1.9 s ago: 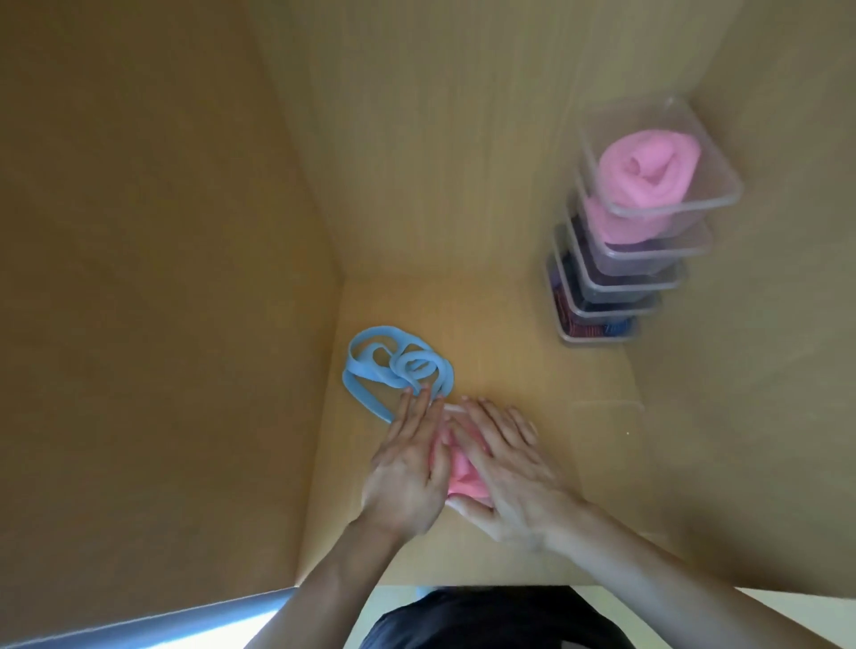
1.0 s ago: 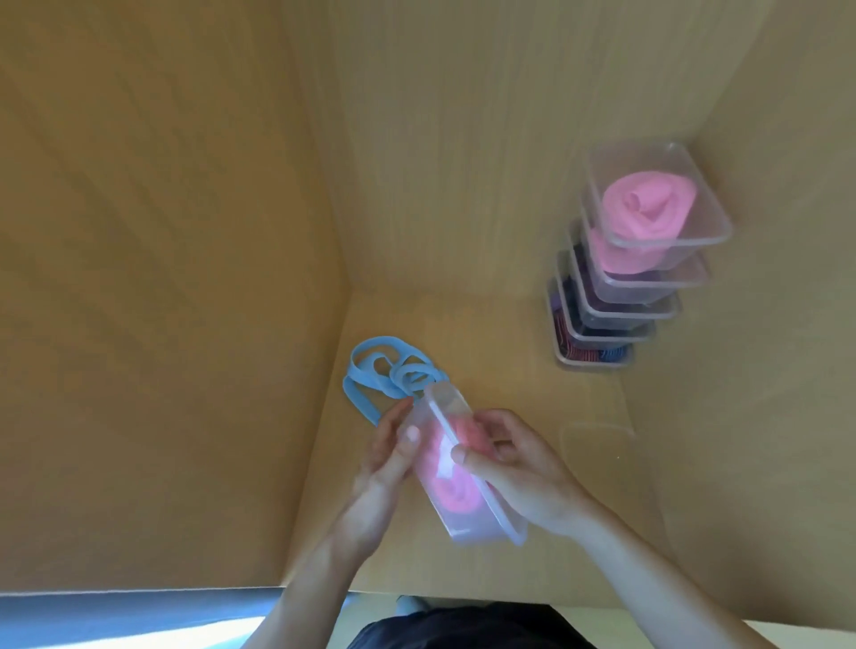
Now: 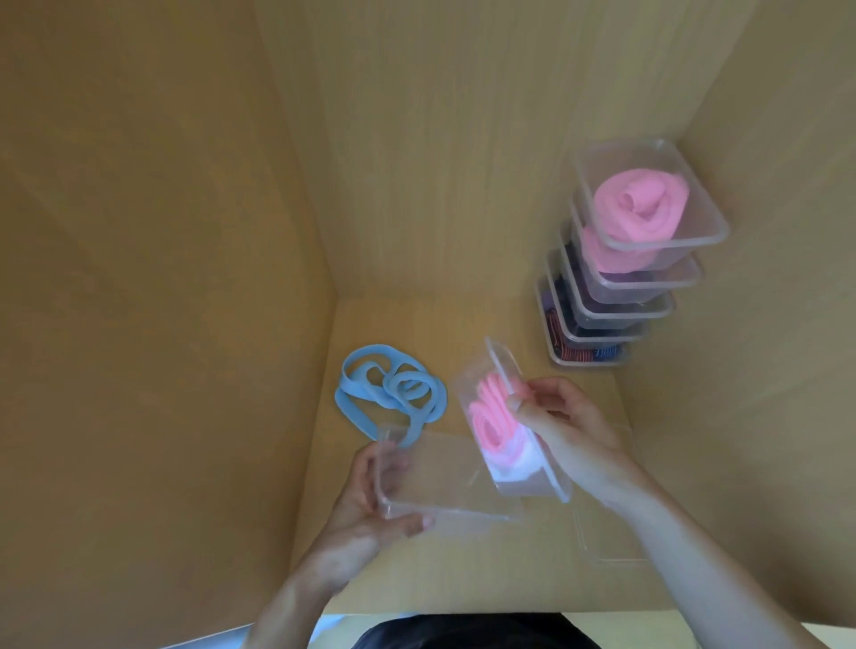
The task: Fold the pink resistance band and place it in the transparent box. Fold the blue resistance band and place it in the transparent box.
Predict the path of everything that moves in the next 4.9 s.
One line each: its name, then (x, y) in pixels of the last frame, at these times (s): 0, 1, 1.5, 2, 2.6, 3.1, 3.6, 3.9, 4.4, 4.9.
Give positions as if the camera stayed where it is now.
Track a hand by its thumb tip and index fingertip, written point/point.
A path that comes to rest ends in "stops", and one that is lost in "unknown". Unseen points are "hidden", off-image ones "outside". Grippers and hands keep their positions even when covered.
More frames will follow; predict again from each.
lidded clear box with pink resistance band: (508, 423) (502, 343) (510, 325) stops
clear plastic box: (444, 482) (407, 505) (416, 506) (429, 502) (430, 519) (430, 519) hidden hidden hidden hidden
blue resistance band: (391, 389) (391, 389) (384, 387) (402, 374) (419, 318) (489, 146) outside outside outside outside
left hand: (433, 531)/(405, 446) (409, 583)/(332, 460) (415, 595)/(331, 465) (413, 594)/(351, 459) (354, 378)/(363, 342) (417, 43)/(465, 76) outside outside outside outside
right hand: (508, 406)/(518, 394) (461, 369)/(472, 322) (414, 371)/(425, 358) (431, 351)/(434, 350) (422, 252)/(429, 244) (453, 43)/(460, 31) outside outside outside outside

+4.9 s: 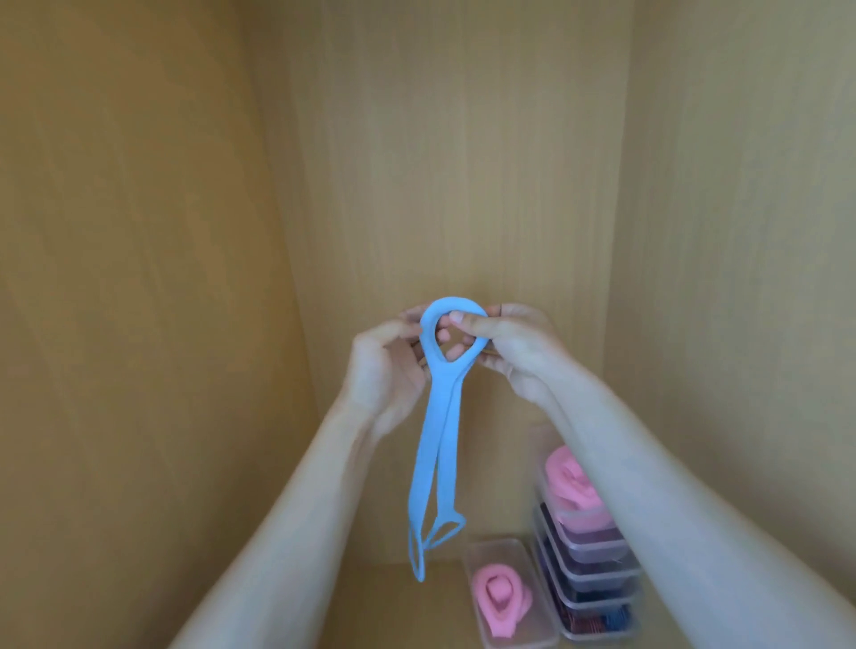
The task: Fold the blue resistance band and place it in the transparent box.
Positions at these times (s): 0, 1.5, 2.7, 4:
blue resistance band: (440, 415) (462, 396) (429, 402) (448, 425)
left hand: (431, 333)/(452, 314) (449, 415)/(463, 409) (418, 352)/(422, 320) (376, 424)/(373, 400)
right hand: (446, 319)/(468, 319) (539, 322)/(545, 326) (436, 462)/(418, 460) (489, 433)/(488, 418)

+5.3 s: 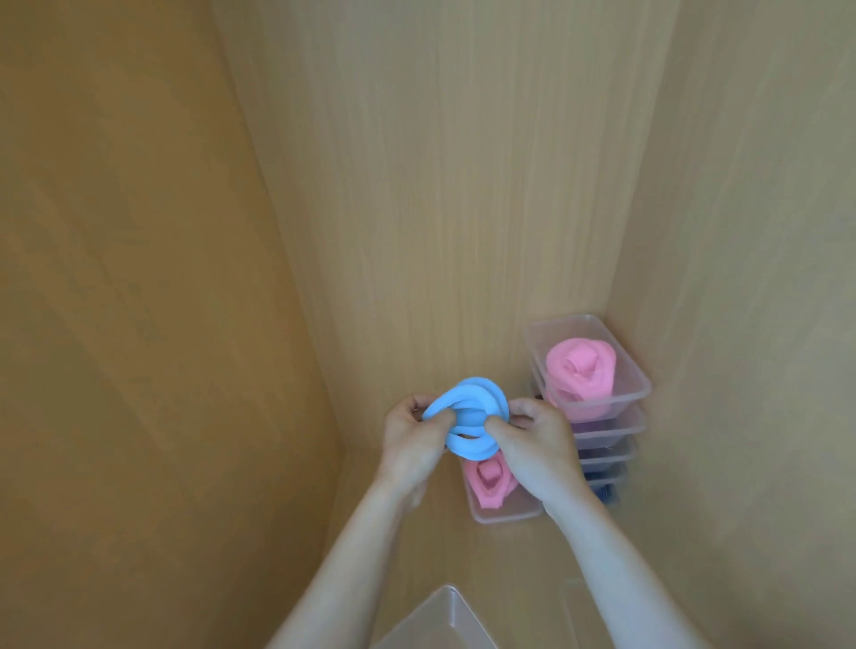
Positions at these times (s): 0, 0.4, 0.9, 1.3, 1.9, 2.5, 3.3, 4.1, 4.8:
clear plastic box: (439, 629) (439, 629) (439, 629) (439, 629) (439, 629) (439, 629) (439, 629) (439, 629) outside
blue resistance band: (469, 418) (464, 433) (457, 446) (450, 451) (449, 486) (454, 490) (425, 634) outside outside
left hand: (446, 424)/(450, 411) (453, 435)/(456, 429) (444, 445)/(455, 439) (441, 449)/(462, 445) (462, 477)/(473, 446) (449, 477)/(463, 458) (417, 629)/(396, 589) outside outside/(462, 636)
right hand: (490, 425)/(481, 416) (480, 434)/(472, 427) (475, 434)/(469, 433) (467, 442)/(454, 434) (469, 475)/(475, 466) (463, 496)/(454, 473) (448, 591)/(448, 587) outside outside

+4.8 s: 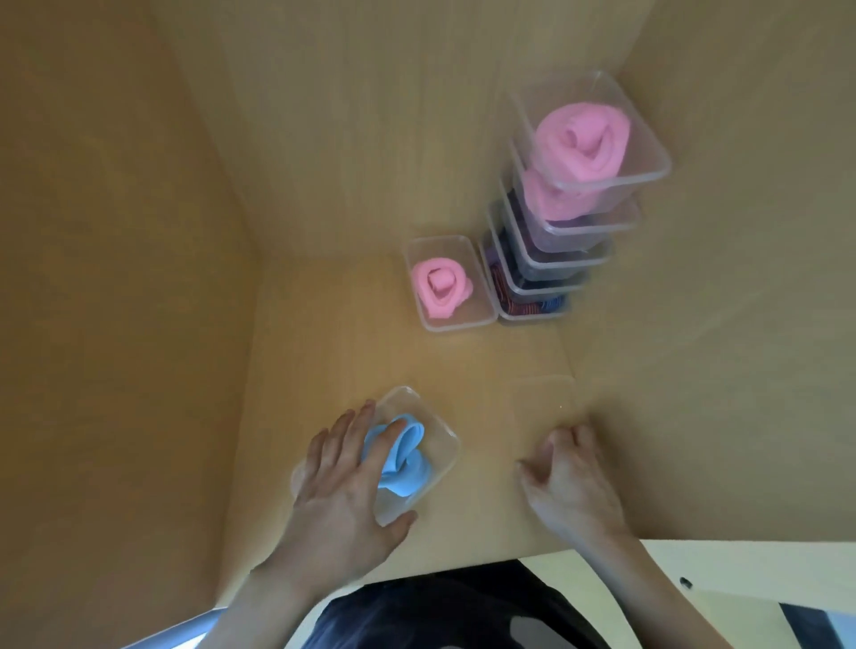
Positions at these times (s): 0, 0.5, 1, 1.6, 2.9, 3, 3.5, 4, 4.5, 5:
clear plastic box: (380, 462) (375, 457) (372, 458) (372, 458) (372, 458) (372, 458) (372, 458) (372, 458) (372, 458) (407, 424)
blue resistance band: (399, 455) (389, 454) (384, 451) (384, 451) (384, 451) (384, 451) (384, 451) (384, 451) (384, 451) (407, 430)
clear plastic lid: (551, 428) (526, 379) (367, 442) (371, 458) (371, 444) (376, 444) (371, 450) (372, 457) (373, 457) (410, 419)
left hand: (415, 513)/(404, 421) (395, 472)/(374, 398) (305, 454)/(281, 407) (314, 490)/(307, 441) (334, 469)/(328, 415) (351, 463)/(334, 412) (400, 500)/(364, 409) (387, 504)/(363, 423) (398, 511)/(352, 410) (380, 451)/(350, 369)
right hand: (516, 463)/(543, 460) (547, 401)/(554, 398) (410, 376)/(415, 379) (419, 401)/(414, 380) (419, 393)/(405, 384) (422, 398)/(407, 383) (387, 455)/(384, 390) (377, 487)/(389, 399) (374, 500)/(389, 401) (405, 433)/(437, 373)

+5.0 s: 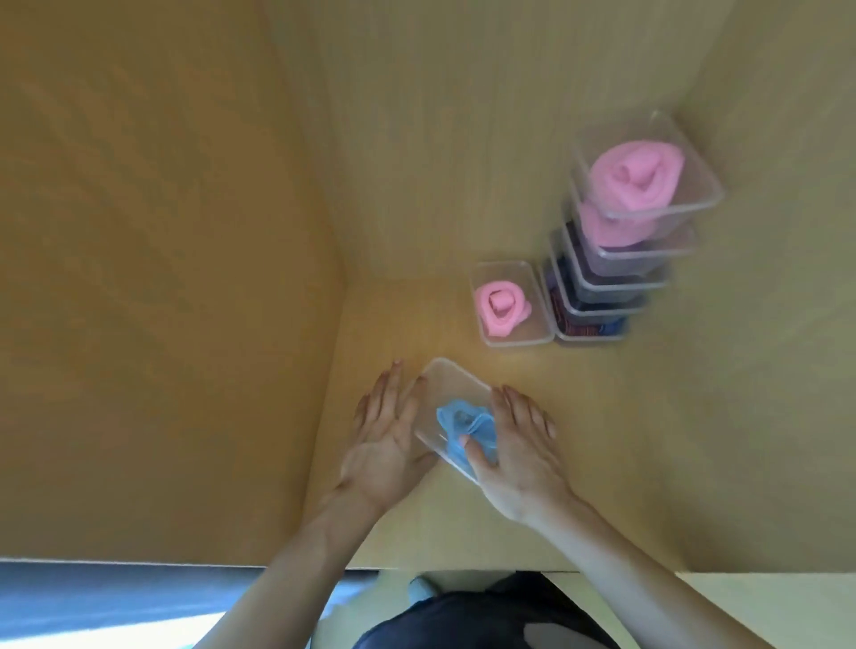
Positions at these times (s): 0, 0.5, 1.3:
clear plastic box: (465, 423) (478, 434) (530, 288)
blue resistance band: (465, 430) (478, 440) (523, 300)
clear plastic lid: (468, 419) (473, 428) (524, 287)
left hand: (440, 450)/(418, 374) (461, 488)/(452, 439) (510, 341)/(493, 313)
right hand: (464, 433)/(495, 383) (513, 464)/(510, 469) (546, 341)/(549, 319)

